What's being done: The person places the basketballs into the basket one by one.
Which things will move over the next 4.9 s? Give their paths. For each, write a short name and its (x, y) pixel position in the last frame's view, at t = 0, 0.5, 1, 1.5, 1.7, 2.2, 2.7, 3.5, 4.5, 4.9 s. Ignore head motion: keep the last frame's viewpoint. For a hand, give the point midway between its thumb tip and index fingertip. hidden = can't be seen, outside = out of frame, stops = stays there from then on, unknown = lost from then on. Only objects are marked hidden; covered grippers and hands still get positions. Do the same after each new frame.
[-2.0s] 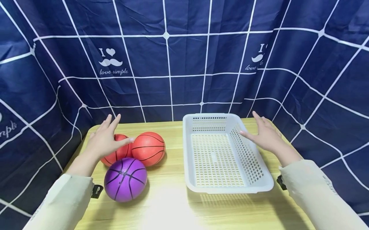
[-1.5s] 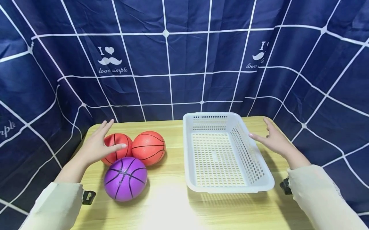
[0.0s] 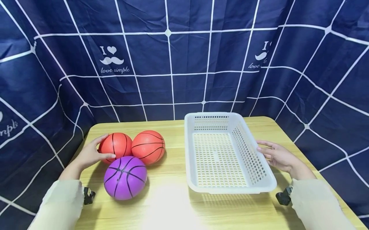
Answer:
small red basketball: (115, 148) (114, 148) (113, 147) (107, 135) (109, 127) (124, 111) (153, 102) (196, 108) (232, 121) (226, 128)
left hand: (115, 145) (114, 145) (111, 144) (104, 132) (105, 124) (120, 107) (151, 98) (196, 103) (233, 114) (228, 122)

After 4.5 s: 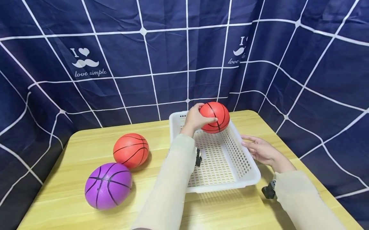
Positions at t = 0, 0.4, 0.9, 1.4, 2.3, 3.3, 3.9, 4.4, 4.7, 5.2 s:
small red basketball: (214, 118) (209, 125) stops
larger red basketball: (131, 151) (131, 151) (131, 151) (131, 151) (131, 151) (131, 151) (131, 151) (131, 151) (131, 151) (122, 149)
left hand: (216, 111) (212, 119) (213, 122) (214, 122) (202, 109) (163, 93) (139, 110) (130, 132) (128, 138) (127, 144)

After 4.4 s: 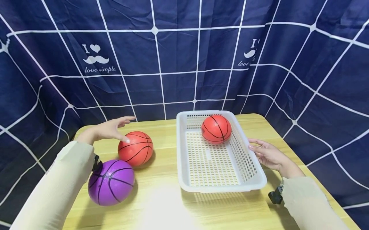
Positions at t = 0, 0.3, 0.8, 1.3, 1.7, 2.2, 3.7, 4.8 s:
larger red basketball: (135, 149) (135, 149) (132, 149) (131, 150) (130, 150) (134, 139) (167, 121) (214, 145)
left hand: (137, 130) (135, 137) (134, 142) (133, 143) (131, 144) (133, 134) (165, 116) (215, 138)

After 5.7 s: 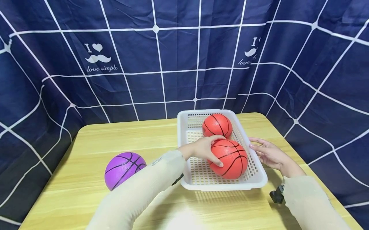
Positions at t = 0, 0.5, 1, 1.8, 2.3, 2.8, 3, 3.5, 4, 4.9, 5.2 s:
purple basketball: (124, 169) (124, 169) (124, 169) (124, 169) (124, 169) (124, 169) (124, 169) (124, 169) (124, 169) (113, 174) (117, 164)
left hand: (231, 152) (232, 157) (229, 156) (214, 141) (190, 123) (163, 115) (152, 117) (126, 132) (117, 156) (117, 164) (120, 154)

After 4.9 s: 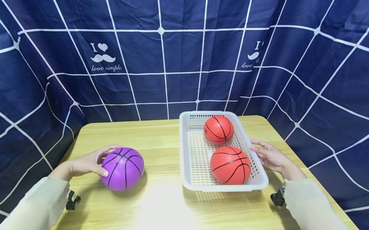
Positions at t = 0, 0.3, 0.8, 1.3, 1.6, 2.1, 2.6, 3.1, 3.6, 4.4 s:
purple basketball: (122, 169) (127, 158) (149, 140) (181, 127) (194, 125) (203, 133) (202, 137) (202, 138) (202, 141) (201, 143)
left hand: (120, 162) (124, 152) (145, 134) (176, 121) (190, 121) (201, 129) (202, 134) (202, 135) (198, 139) (196, 144)

